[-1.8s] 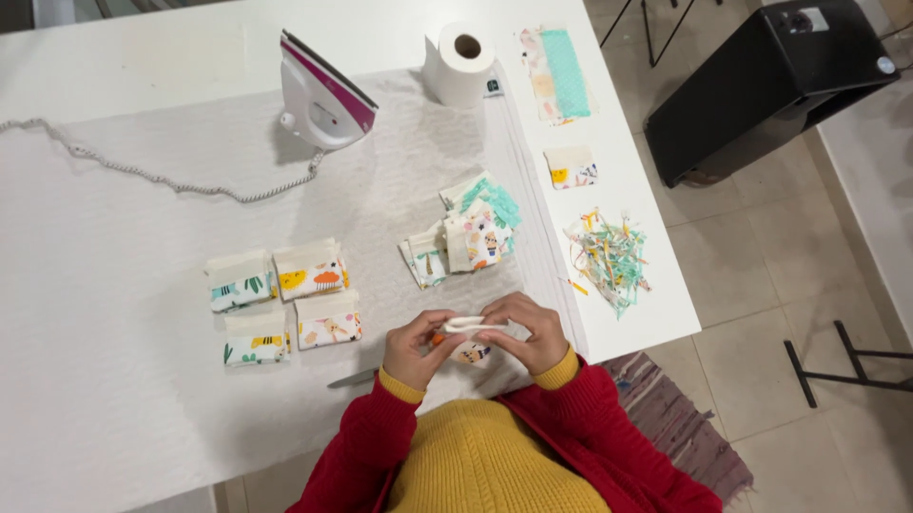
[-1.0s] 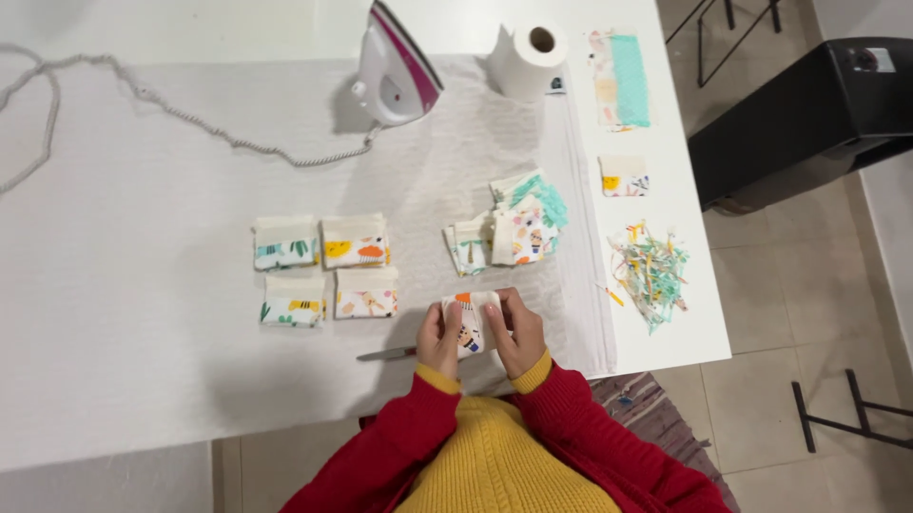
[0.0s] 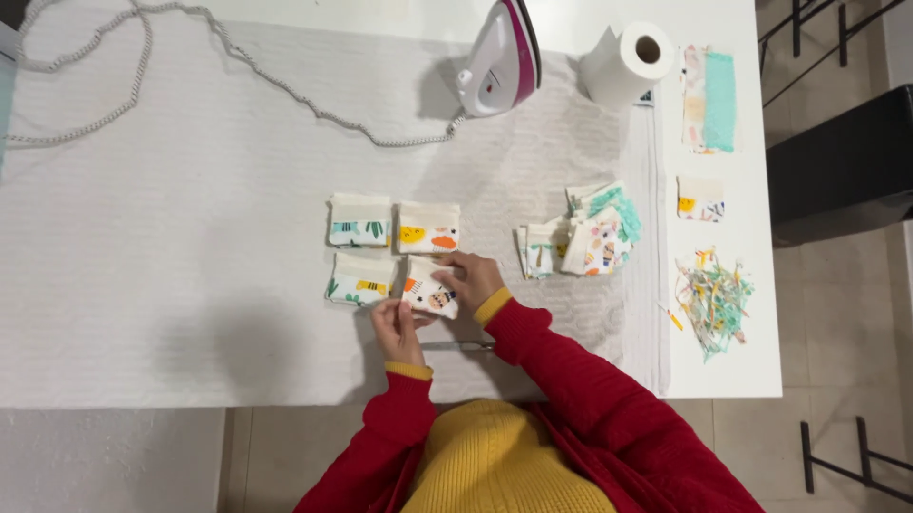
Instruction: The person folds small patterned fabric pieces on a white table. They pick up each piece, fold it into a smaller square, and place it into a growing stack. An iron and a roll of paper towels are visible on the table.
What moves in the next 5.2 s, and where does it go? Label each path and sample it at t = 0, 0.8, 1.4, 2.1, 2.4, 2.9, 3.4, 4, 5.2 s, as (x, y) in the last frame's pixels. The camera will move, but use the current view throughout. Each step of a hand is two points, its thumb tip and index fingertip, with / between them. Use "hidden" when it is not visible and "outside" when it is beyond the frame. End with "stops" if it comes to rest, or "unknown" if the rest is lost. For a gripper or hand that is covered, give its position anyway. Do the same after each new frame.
fabric pouch with star and shell print: (593, 244) (599, 234) (584, 284) (572, 294) (578, 290) (566, 305) (561, 314) (592, 324) (552, 331)
left hand: (403, 307)/(401, 302) (482, 294)/(460, 253) (568, 293)/(570, 284) (564, 300)/(568, 292) (586, 297)/(577, 269) (571, 290)/(550, 284) (583, 302)/(563, 279) (570, 327)/(591, 314) (530, 304)/(543, 318)
right hand: (436, 275)/(438, 264) (572, 248)/(594, 250) (595, 303)/(603, 293) (594, 312)/(602, 311) (592, 317)/(603, 318) (573, 323)/(587, 315) (560, 344)/(571, 330) (608, 316)/(623, 301) (594, 339)/(572, 348)

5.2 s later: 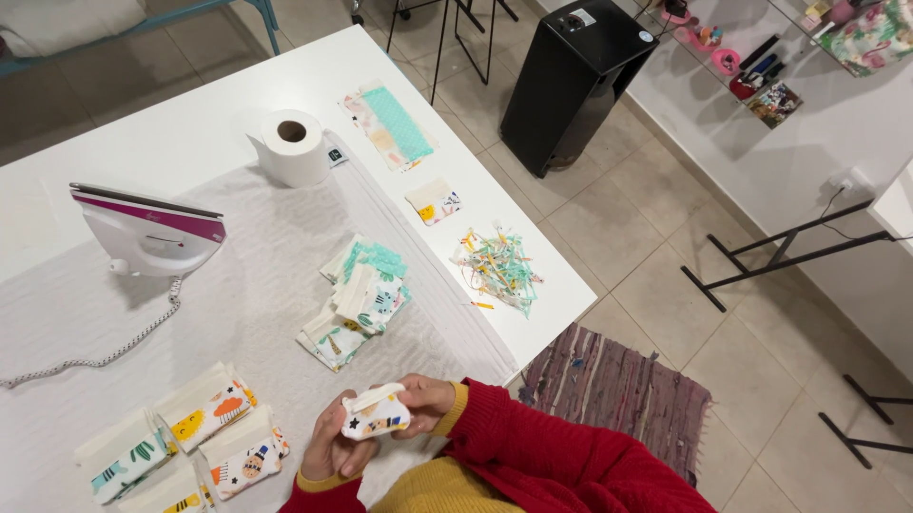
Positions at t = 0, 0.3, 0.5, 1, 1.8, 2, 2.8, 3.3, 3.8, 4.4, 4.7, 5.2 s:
fabric pouch with star and shell print: (375, 412) (382, 405) (390, 399) (397, 399) (393, 419) (395, 425) (389, 426) (351, 397) (347, 408) (291, 453) (232, 467) (223, 456)
left hand: (334, 409)/(355, 410) (342, 405)/(371, 397) (362, 421)/(386, 398) (363, 411)/(395, 413) (353, 401)/(381, 439) (350, 403)/(388, 434) (349, 402)/(356, 389) (322, 398)/(339, 385) (325, 401)/(331, 382) (262, 463)/(276, 467) (214, 497)/(232, 496) (273, 438)/(224, 422)
right hand: (402, 398)/(391, 420) (398, 384)/(386, 408) (395, 369)/(387, 398) (393, 370)/(385, 395) (417, 375)/(402, 419) (421, 397)/(399, 426) (404, 404)/(388, 423) (383, 393)/(379, 382) (374, 397)/(362, 372) (282, 421)/(303, 411) (206, 444)/(219, 432) (234, 424)/(221, 417)

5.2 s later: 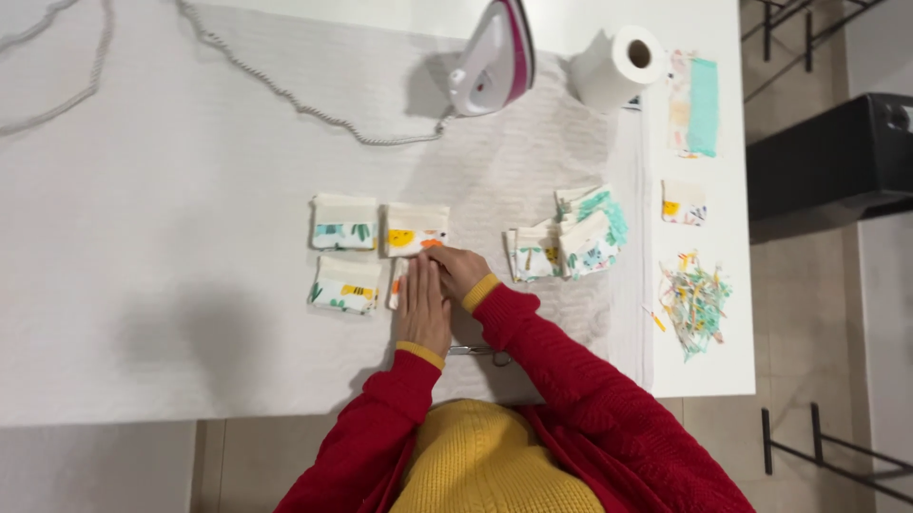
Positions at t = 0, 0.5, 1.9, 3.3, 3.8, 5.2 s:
fabric pouch with star and shell print: (415, 285) (424, 287) (445, 301) stops
fabric pouch with zebra and leopard print: (535, 254) (539, 250) (549, 322) (564, 333) (571, 345) (544, 330)
left hand: (447, 299)/(430, 260) (473, 308)/(445, 265) (541, 324)/(538, 318) (575, 322)/(582, 303) (559, 361)/(563, 364) (526, 315)/(525, 305)
right hand: (431, 266)/(425, 254) (525, 264)/(532, 258) (573, 330)/(590, 320) (556, 356)/(578, 343) (581, 335)/(597, 325) (579, 319)/(559, 328)

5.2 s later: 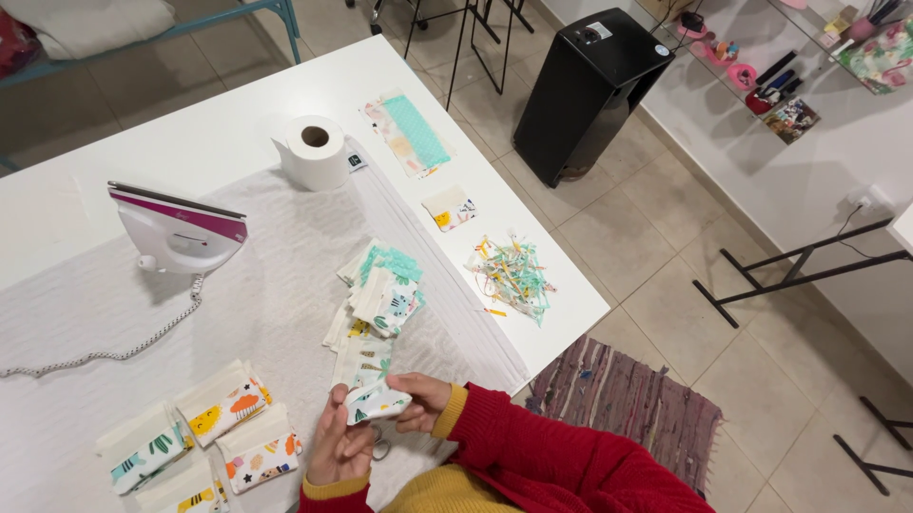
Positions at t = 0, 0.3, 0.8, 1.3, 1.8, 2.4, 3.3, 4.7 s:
fabric pouch with zebra and leopard print: (377, 402) (379, 406) (385, 396) (394, 409) (405, 435) (404, 441) (379, 406) (385, 405)
left hand: (341, 407)/(340, 396) (354, 416)/(348, 393) (346, 401)/(343, 377) (364, 404)/(353, 367) (367, 417)/(379, 406) (379, 403)/(388, 403) (378, 403)/(363, 399) (348, 393)/(348, 389)
right hand: (393, 374)/(384, 393) (390, 376)/(386, 398) (398, 368)/(394, 395) (400, 382)/(372, 396) (407, 405)/(423, 432) (408, 427)/(411, 436) (384, 423)/(374, 379) (386, 384)/(377, 381)

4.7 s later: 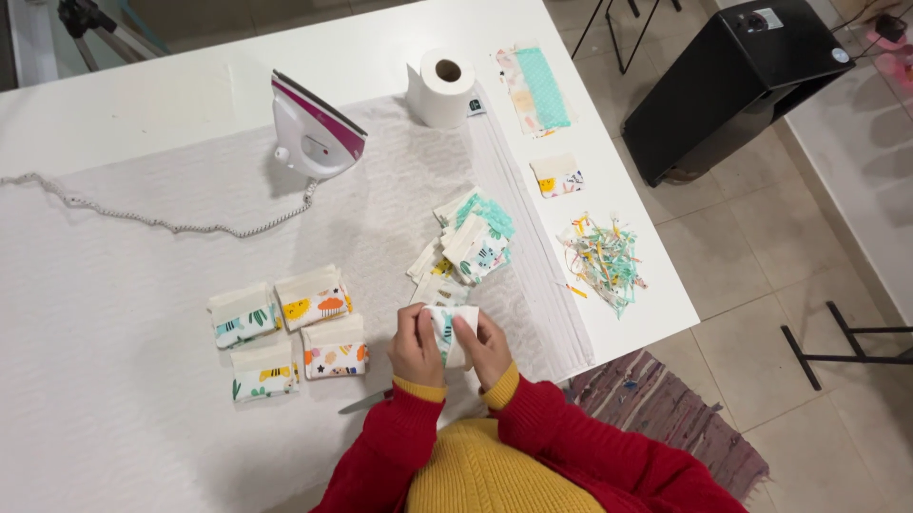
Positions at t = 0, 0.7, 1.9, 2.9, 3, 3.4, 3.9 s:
fabric pouch with zebra and leopard print: (454, 333) (466, 318) (444, 323) (263, 360) (258, 361) (268, 363) (272, 366)
left hand: (424, 312)/(424, 310) (439, 329)/(452, 327) (429, 349)/(432, 358) (249, 359)/(252, 362) (245, 360)/(239, 360) (294, 360)/(277, 333) (324, 359)/(324, 343)
right hand: (458, 316)/(449, 312) (484, 288)/(473, 299) (465, 336)/(465, 338) (278, 356)/(275, 322) (280, 359)/(273, 322) (412, 308)/(407, 296) (440, 321)/(439, 312)

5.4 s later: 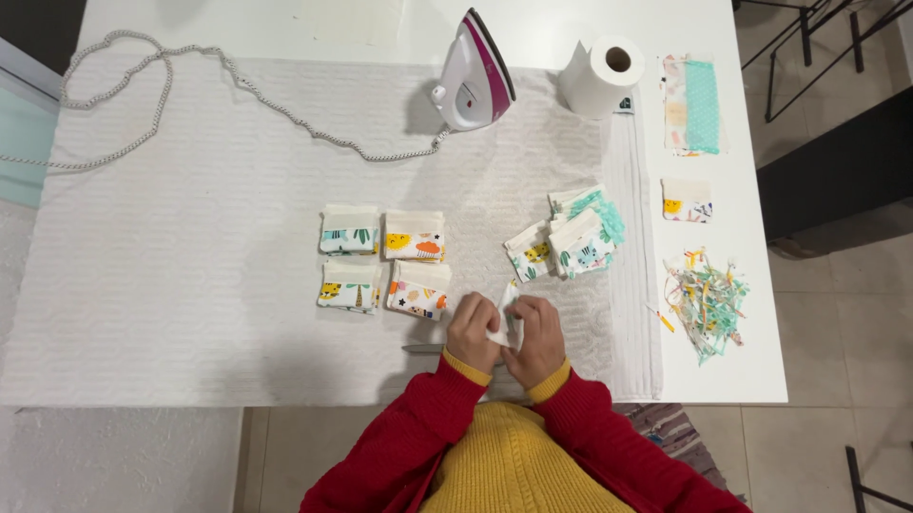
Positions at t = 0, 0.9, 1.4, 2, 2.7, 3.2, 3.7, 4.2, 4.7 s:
fabric pouch with green palm tree print: (506, 318) (523, 328) (512, 327) (526, 328) (515, 355) (508, 351) (504, 329) (516, 314) (507, 322)
left hand: (489, 320)/(490, 324) (509, 352)/(513, 346) (482, 305)/(497, 335) (493, 319)/(519, 333) (490, 327)/(504, 323) (499, 301)/(513, 313) (486, 301)/(488, 300) (504, 331)/(516, 315) (518, 328)/(504, 302)
right hand: (508, 336)/(511, 307) (520, 319)/(526, 303) (542, 321)/(518, 339) (551, 310)/(537, 331) (559, 335)/(514, 348) (544, 346)/(533, 368) (525, 352)/(510, 351) (520, 338)/(516, 311) (530, 325)/(528, 314)

